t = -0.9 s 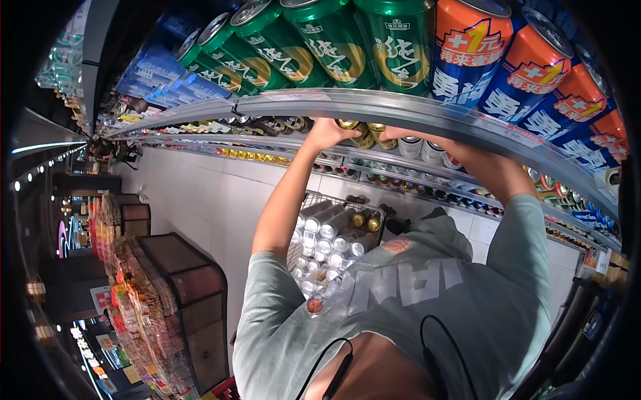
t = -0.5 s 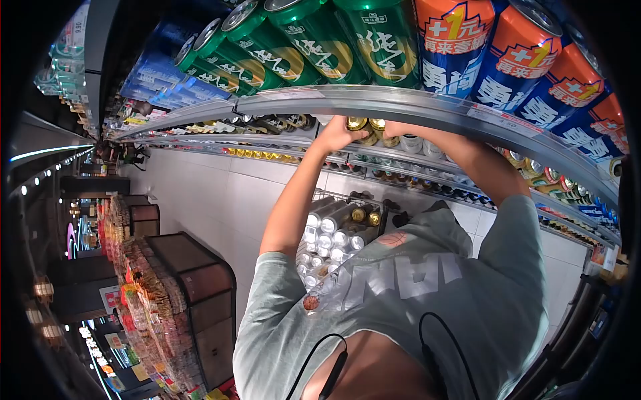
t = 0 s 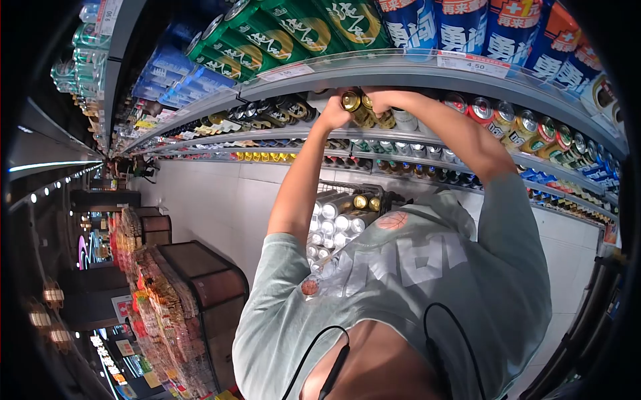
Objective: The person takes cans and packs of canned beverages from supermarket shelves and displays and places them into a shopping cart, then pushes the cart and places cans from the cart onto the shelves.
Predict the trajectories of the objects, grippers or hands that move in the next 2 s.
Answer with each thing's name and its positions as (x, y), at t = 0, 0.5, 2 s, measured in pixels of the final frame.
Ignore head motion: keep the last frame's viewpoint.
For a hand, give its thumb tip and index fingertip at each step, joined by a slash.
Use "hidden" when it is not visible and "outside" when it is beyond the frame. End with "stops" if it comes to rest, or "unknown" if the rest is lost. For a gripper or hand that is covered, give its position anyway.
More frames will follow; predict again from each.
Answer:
gold beverage can: (358, 109) (363, 113) (350, 138)
gold beverage can: (379, 113) (385, 115) (372, 135)
left hand: (353, 115)/(356, 92) (354, 112)/(355, 88) (331, 159)/(323, 144)
right hand: (378, 113)/(369, 97) (381, 116)/(370, 103) (354, 182)/(352, 175)

